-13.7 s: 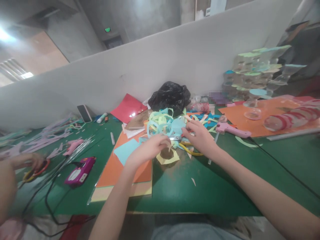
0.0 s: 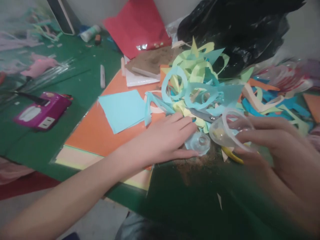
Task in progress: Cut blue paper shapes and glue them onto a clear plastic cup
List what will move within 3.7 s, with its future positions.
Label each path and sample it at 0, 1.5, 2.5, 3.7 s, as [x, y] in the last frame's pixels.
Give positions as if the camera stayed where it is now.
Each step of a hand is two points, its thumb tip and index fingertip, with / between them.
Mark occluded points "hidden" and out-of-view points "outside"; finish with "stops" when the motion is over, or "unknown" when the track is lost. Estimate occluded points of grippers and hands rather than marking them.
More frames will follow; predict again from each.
blue paper cutout: [197, 143] [196, 144] [191, 140] [189, 140]
clear plastic cup: [231, 129] [210, 139] [210, 139] [203, 140]
right hand: [240, 148]/[232, 143] [217, 150]/[212, 148] [200, 146]/[202, 123] [199, 142]/[201, 120]

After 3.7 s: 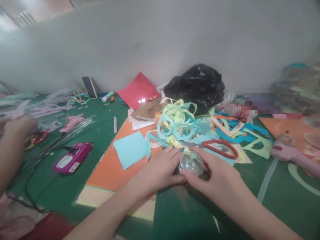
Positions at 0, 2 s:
blue paper cutout: [184, 167] [188, 177]
left hand: [190, 177]/[188, 165] [189, 183]/[168, 171]

